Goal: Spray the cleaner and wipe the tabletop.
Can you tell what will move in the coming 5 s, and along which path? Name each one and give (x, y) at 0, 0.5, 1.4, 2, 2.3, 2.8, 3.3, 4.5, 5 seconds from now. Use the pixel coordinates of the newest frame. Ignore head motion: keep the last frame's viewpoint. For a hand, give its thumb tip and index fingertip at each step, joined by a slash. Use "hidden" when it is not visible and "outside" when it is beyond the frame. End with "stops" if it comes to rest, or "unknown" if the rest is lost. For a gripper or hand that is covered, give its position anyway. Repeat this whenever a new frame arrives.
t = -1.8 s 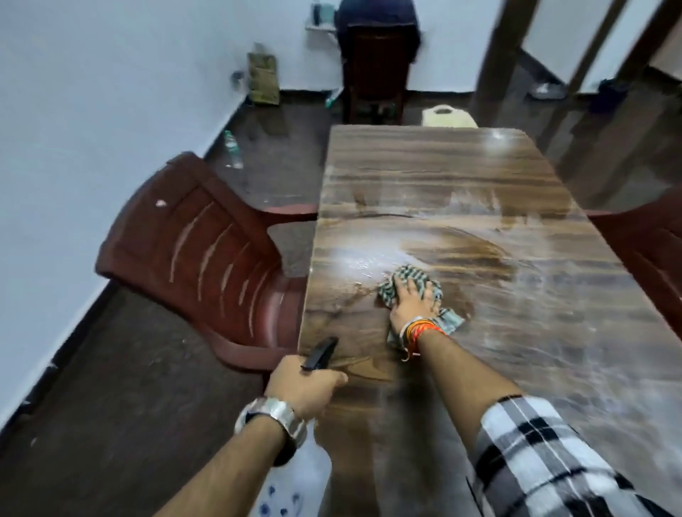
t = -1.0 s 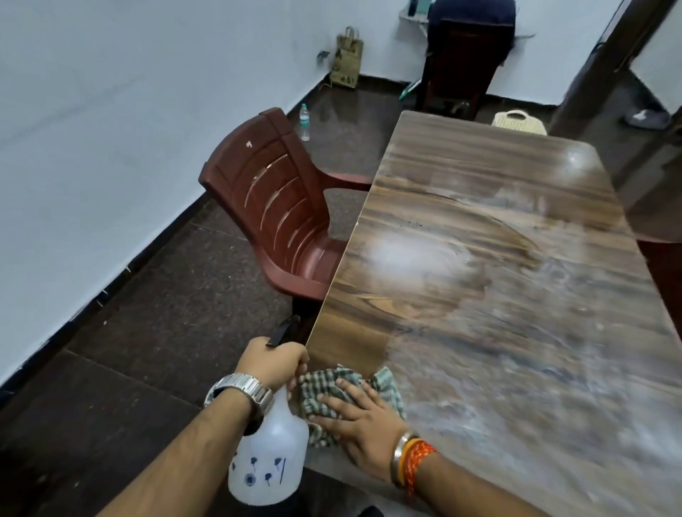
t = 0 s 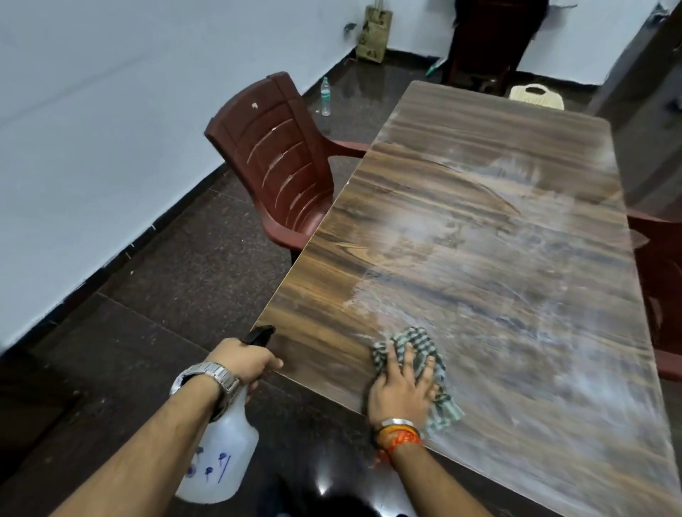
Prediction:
white spray bottle with black trigger: (224, 437) (278, 475) (338, 482) (348, 492) (341, 506) (408, 507) (402, 464) (366, 339) (501, 411)
green checked cloth: (416, 371) (389, 354) (435, 395) (385, 388) (401, 396) outside (459, 413) (387, 306) (509, 237)
left hand: (280, 364)/(268, 368) (319, 386)/(308, 395) (408, 423)/(391, 416) (389, 407)/(377, 415) (387, 418)/(369, 427) (457, 423)/(448, 437) (435, 382)/(424, 391) (388, 286)/(382, 294) (496, 335)/(485, 326)
right hand: (380, 374)/(390, 337) (367, 374)/(364, 337) (413, 422)/(405, 382) (338, 422)/(341, 380) (379, 427)/(366, 388) outside (426, 444)/(403, 408) (368, 349)/(358, 341) (490, 246)/(482, 231)

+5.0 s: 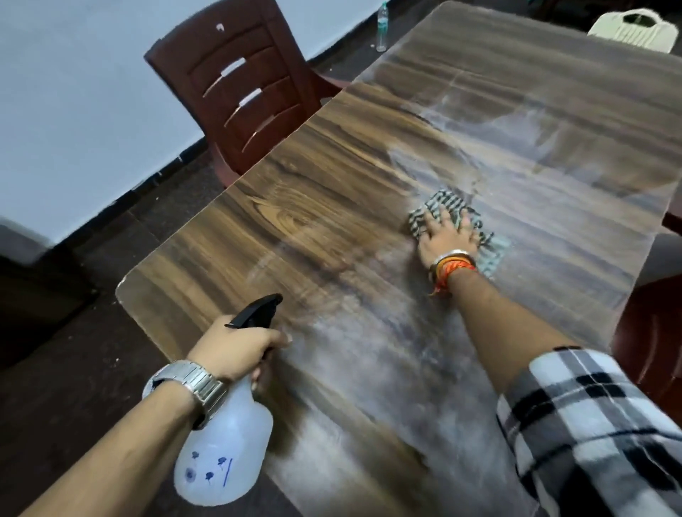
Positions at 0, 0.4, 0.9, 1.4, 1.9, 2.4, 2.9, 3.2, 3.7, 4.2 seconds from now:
white spray bottle with black trigger: (227, 433) (216, 515) outside outside outside outside outside outside outside outside
green checked cloth: (454, 226) (326, 413) (371, 259) (301, 344) (464, 444) (356, 341) (481, 492) (377, 317) (440, 436) (540, 232)
left hand: (295, 344)/(288, 329) (290, 399)/(285, 364) (286, 420)/(277, 442) (349, 441)/(343, 443) (352, 460)/(344, 459) (447, 467)/(396, 449) outside outside (458, 512)/outside (462, 426)/(471, 455)
right hand: (423, 234)/(426, 213) (289, 486)/(275, 466) (349, 277)/(342, 265) (301, 386)/(276, 385) (481, 489)/(457, 502) (353, 384)/(325, 384) outside (366, 346)/(340, 333) (468, 487)/(428, 492) (512, 238)/(509, 227)

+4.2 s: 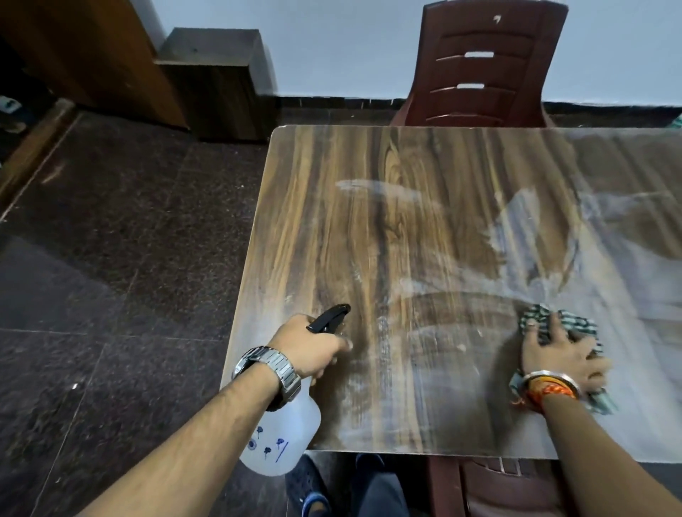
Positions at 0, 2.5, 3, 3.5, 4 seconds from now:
white spray bottle with black trigger: (283, 424) (368, 294) (295, 365) (261, 402) (256, 439)
green checked cloth: (561, 346) (431, 248) (572, 294) (365, 373) (379, 377)
left hand: (347, 339)/(334, 355) (411, 272)/(399, 261) (368, 321)/(352, 311) (348, 349)/(332, 328) (348, 380)/(340, 350)
right hand: (530, 324)/(544, 325) (408, 263)/(404, 236) (541, 281)/(557, 268) (337, 402)/(325, 371) (334, 392)/(343, 357)

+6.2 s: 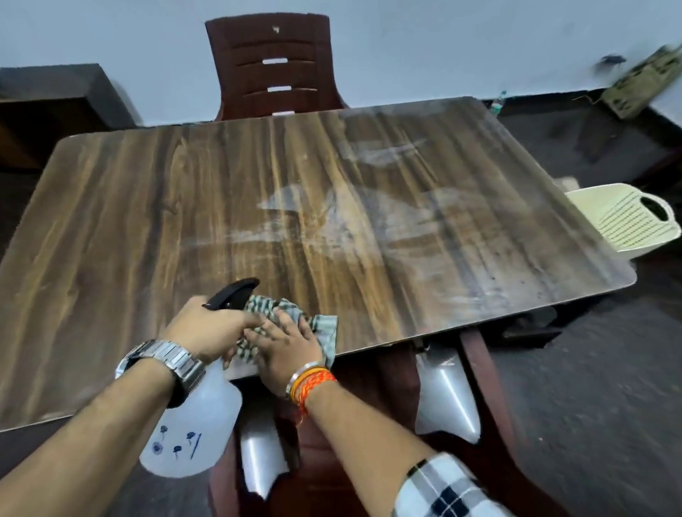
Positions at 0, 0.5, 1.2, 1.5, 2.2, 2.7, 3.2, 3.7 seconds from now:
white spray bottle with black trigger: (194, 418) (389, 424) (459, 386) (503, 331) (457, 355) (425, 357) (392, 297) (346, 280)
green checked cloth: (286, 333) (534, 277) (574, 255) (522, 212) (415, 299) (364, 186) (334, 187) (309, 255)
left hand: (265, 319)/(252, 320) (412, 325)/(409, 339) (454, 290)/(456, 297) (484, 242)/(453, 260) (422, 274)/(400, 271) (384, 287)/(372, 299) (360, 239)/(353, 263) (307, 224)/(297, 230)
right hand: (257, 354)/(246, 327) (508, 278)/(517, 256) (552, 252)/(554, 234) (502, 216)/(499, 197) (423, 326)/(395, 329) (350, 198)/(338, 187) (326, 200)/(308, 196) (319, 286)/(297, 294)

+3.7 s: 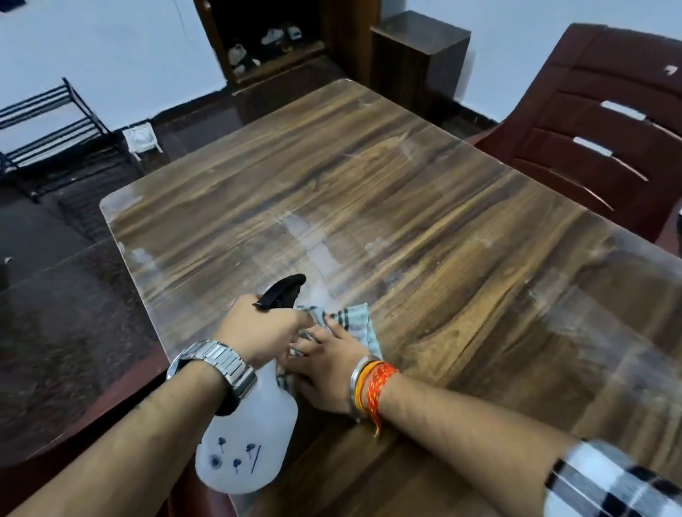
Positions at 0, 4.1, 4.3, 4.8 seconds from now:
white spray bottle with black trigger: (248, 426) (361, 500) outside outside
green checked cloth: (336, 339) (396, 373) (444, 397) outside
left hand: (316, 322)/(302, 314) (389, 357)/(370, 351) (316, 411)/(301, 425) outside
right hand: (294, 379)/(277, 357) (374, 424)/(352, 385) (427, 444)/(404, 403) outside

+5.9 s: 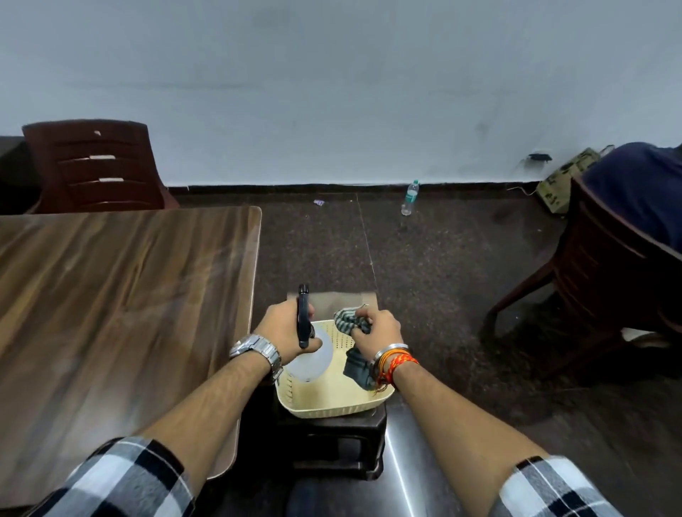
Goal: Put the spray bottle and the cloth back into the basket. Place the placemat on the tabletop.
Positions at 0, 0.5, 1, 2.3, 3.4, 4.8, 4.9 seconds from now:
green checked cloth: (357, 341) (343, 355) (350, 362) (350, 362) hidden hidden hidden
brown woven placemat: (335, 304) (335, 304) (335, 304) (328, 295) (102, 350) outside outside
left hand: (318, 344)/(310, 321) (318, 357)/(315, 341) (319, 353)/(310, 363) (282, 333)/(281, 320) (57, 320)/(103, 347) outside outside
right hand: (357, 329)/(355, 315) (350, 355)/(342, 346) (358, 329)/(355, 331) (357, 277)/(364, 270) (40, 284)/(147, 237) outside outside

